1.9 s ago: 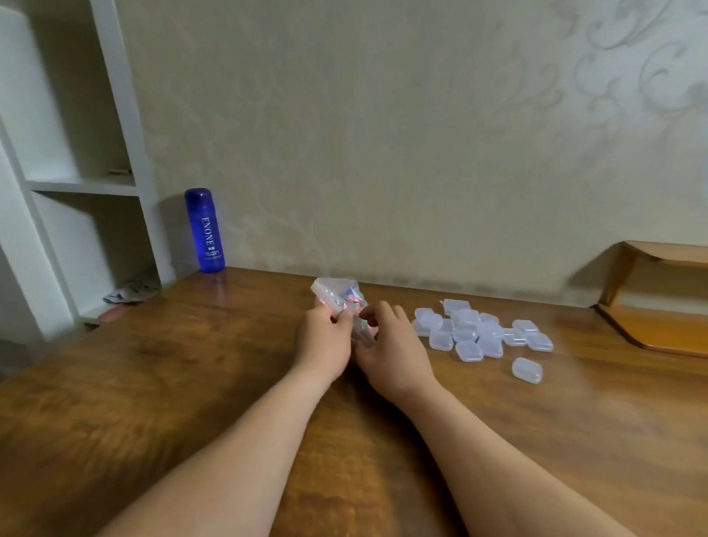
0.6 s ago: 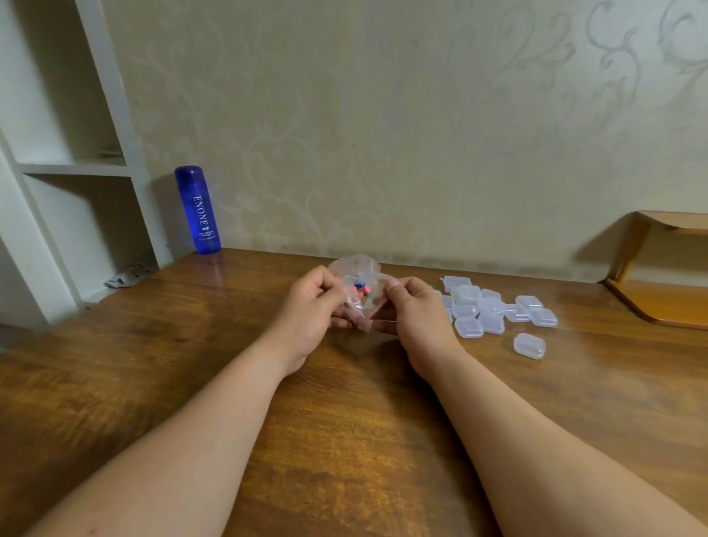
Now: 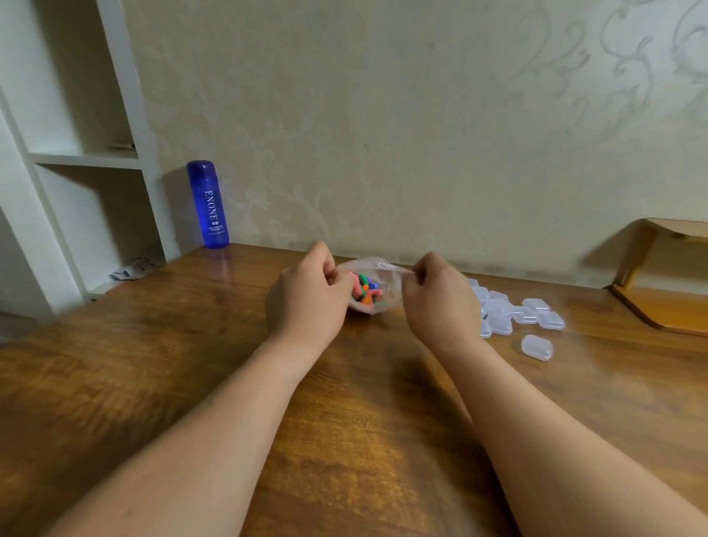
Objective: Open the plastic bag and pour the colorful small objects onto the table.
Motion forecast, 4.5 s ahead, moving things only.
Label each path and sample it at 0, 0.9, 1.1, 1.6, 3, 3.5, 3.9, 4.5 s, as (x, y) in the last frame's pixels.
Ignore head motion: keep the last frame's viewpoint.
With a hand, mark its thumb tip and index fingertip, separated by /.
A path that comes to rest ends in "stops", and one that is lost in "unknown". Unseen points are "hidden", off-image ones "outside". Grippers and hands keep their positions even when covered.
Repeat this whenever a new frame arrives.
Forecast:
clear plastic zip bag: (371, 285) (382, 296) (380, 290) (371, 309) (369, 299) (367, 301) (362, 302) (360, 306)
bunch of colorful foam earplugs: (365, 289) (365, 303) (360, 295) (339, 319) (354, 319) (354, 320) (351, 325) (357, 319)
left hand: (341, 269)/(334, 282) (344, 254)/(339, 268) (331, 245)/(330, 254) (320, 262)/(333, 269) (333, 289)/(333, 283) (334, 286)/(340, 283) (321, 299)/(332, 289) (319, 281)/(327, 282)
right hand: (414, 271)/(417, 279) (407, 291)/(388, 292) (422, 280)/(410, 281) (380, 300)/(370, 291) (353, 310)/(355, 291) (337, 316)/(342, 297) (354, 320)/(343, 329) (331, 325)/(333, 313)

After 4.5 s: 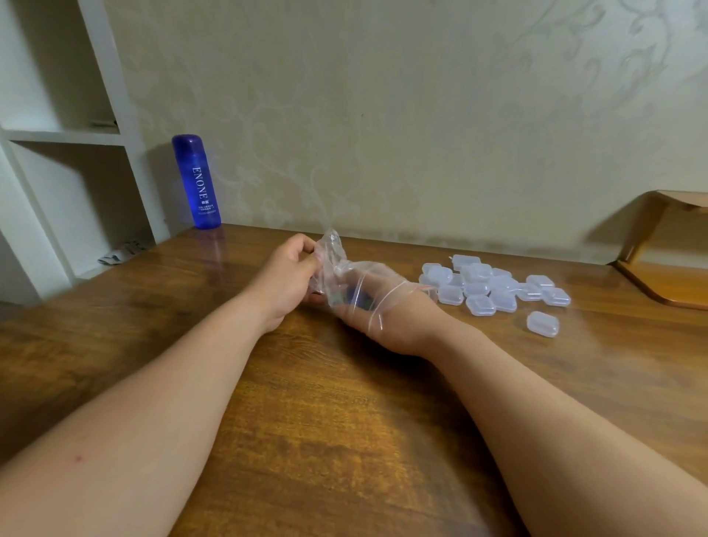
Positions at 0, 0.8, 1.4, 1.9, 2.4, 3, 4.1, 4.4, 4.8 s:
clear plastic zip bag: (360, 285) (341, 273) (332, 268) (335, 274) (332, 271) (331, 272) (322, 276) stops
bunch of colorful foam earplugs: (356, 298) (343, 294) (332, 289) (334, 298) (328, 301) (326, 301) (315, 296) (314, 293) (311, 288)
left hand: (316, 259)/(324, 260) (274, 249)/(284, 253) (268, 253)/(275, 255) (266, 254)/(274, 256) (266, 255)/(272, 254) (290, 251)/(285, 247) (291, 262)/(296, 255) stops
right hand: (329, 304)/(331, 292) (358, 276)/(352, 269) (368, 271)/(360, 261) (371, 267)/(366, 267) (387, 306)/(386, 295) (357, 283)/(355, 298) (324, 300)/(322, 302) (317, 301)/(325, 294) (318, 298)/(329, 298)

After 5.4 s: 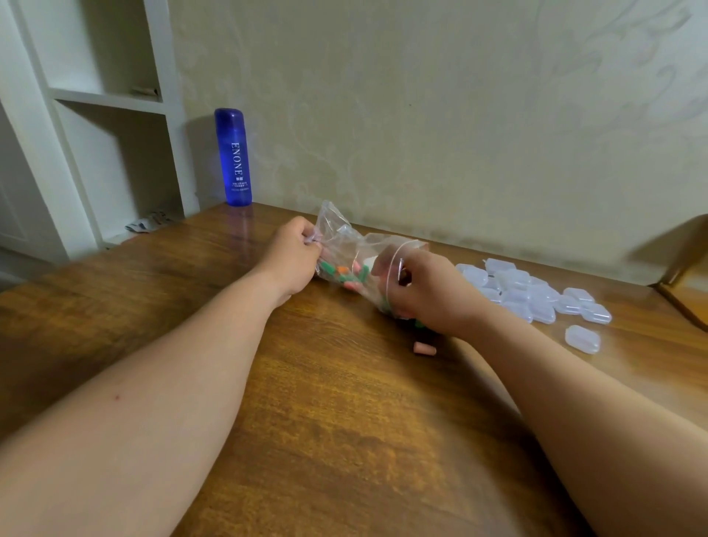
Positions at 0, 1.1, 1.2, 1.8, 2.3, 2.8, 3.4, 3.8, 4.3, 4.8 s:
clear plastic zip bag: (363, 260) (370, 259) (370, 258) (372, 259) (369, 258) (369, 255) (375, 252) stops
bunch of colorful foam earplugs: (356, 278) (390, 299) (391, 299) (387, 306) (387, 308) (390, 309) (388, 307) (390, 310) stops
left hand: (315, 240)/(321, 236) (324, 241)/(333, 236) (328, 237)/(338, 239) (354, 266)/(355, 244) (350, 263)/(356, 241) (351, 258)/(352, 243) (361, 265)/(369, 247) (362, 262)/(368, 258) (362, 261)/(369, 243) (370, 263)/(375, 243)
right hand: (396, 281)/(379, 279) (419, 272)/(418, 296) (414, 273)/(402, 293) (368, 282)/(374, 292) (368, 288)/(370, 276) (377, 279)/(376, 276) (369, 279)/(371, 272) (371, 281)/(370, 275) (382, 274)/(380, 278) (376, 276)/(373, 276)

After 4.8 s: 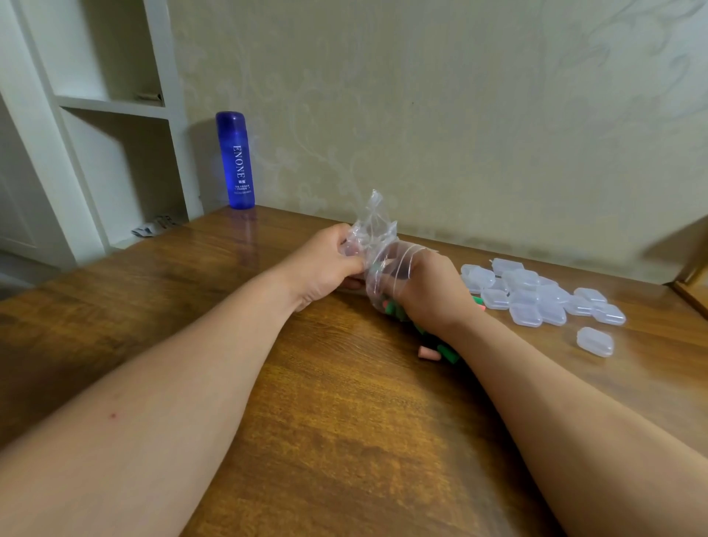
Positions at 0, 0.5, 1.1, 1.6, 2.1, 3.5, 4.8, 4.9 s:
clear plastic zip bag: (383, 252) (375, 253) (371, 254) stops
bunch of colorful foam earplugs: (398, 313) (400, 315) (422, 332) (426, 336) (429, 337) (430, 341) (453, 318) (453, 318)
left hand: (373, 265)/(378, 245) (358, 261)/(364, 238) (348, 262)/(356, 240) (345, 265)/(357, 244) (346, 258)/(355, 242) (333, 249)/(345, 232) (324, 226)/(310, 199) (325, 224)/(318, 198)
right hand: (379, 279)/(376, 278) (380, 282)/(386, 291) (379, 287)/(380, 284) (382, 293)/(383, 280) (386, 293)/(390, 295) (394, 286)/(401, 298) (463, 254)/(447, 261) (463, 255)/(447, 263)

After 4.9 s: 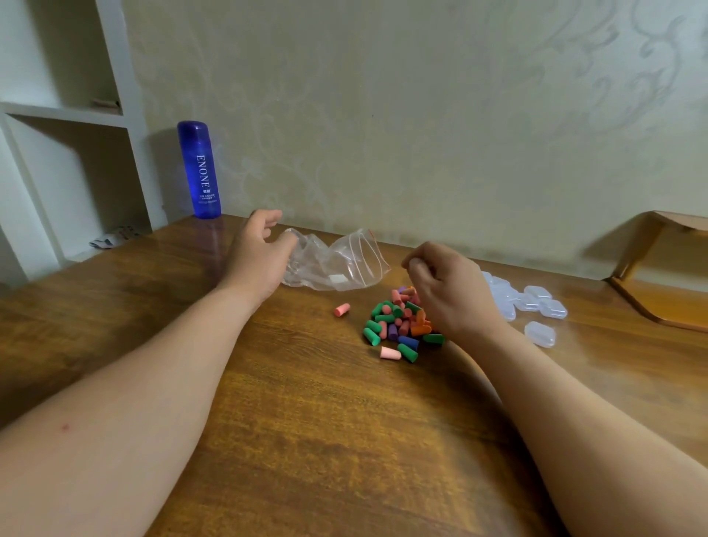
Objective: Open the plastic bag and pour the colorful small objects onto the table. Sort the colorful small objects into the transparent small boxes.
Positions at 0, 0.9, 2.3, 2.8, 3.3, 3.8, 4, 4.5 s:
small transparent hinged box: (540, 334) hidden (490, 315) (487, 331) (487, 333) (493, 337) (493, 332) (484, 344)
left hand: (290, 233)/(282, 207) (335, 294)/(316, 301) (492, 308)/(484, 308) (495, 338)/(490, 318) (490, 344)/(489, 316) (482, 339)/(482, 316) (487, 338)/(487, 313) (489, 367)/(510, 345)
right hand: (420, 259)/(406, 267) (475, 266)/(461, 282) (490, 325)/(482, 291) (500, 319)/(496, 325) (492, 325)/(496, 323) (505, 330)/(505, 325) (513, 319)/(502, 318) (505, 303)/(496, 314)

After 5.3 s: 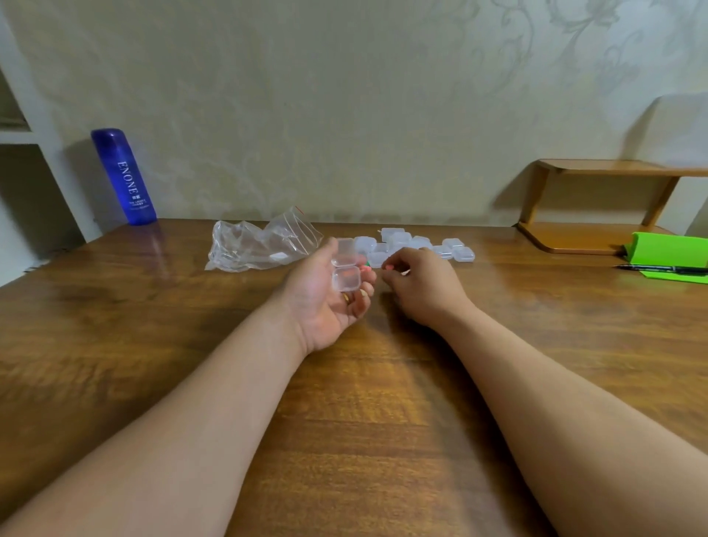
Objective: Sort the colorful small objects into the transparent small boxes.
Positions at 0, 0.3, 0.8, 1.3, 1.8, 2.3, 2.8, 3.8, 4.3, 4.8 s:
small transparent hinged box: (346, 269) (342, 269) (345, 271) (315, 255) (313, 254) (325, 261) (345, 268) (343, 271) (348, 274) (402, 244)
pink foam earplug: (388, 268) (375, 271) (347, 277) (316, 268) (314, 268) (326, 273) (344, 279) (343, 282) (372, 264) (399, 247)
pink foam earplug: hidden hidden hidden (366, 284) (363, 281) (381, 262) (344, 268) (340, 275) (371, 258) (400, 241)
left hand: (335, 242)/(369, 264) (338, 245)/(366, 264) (337, 238)/(383, 258) (324, 255)/(339, 250) (320, 259)/(330, 248) (323, 245)/(348, 258) (337, 241)/(377, 256) (329, 233)/(375, 261) (351, 268)/(358, 265) (347, 236)/(343, 239)
right hand: (389, 269)/(386, 266) (393, 243)/(393, 239) (350, 275)/(348, 275) (404, 247)/(397, 246) (368, 275)/(373, 274) (383, 257)/(391, 268) (352, 266)/(358, 269) (368, 244)/(349, 247) (346, 283)/(360, 253) (396, 242)/(407, 235)

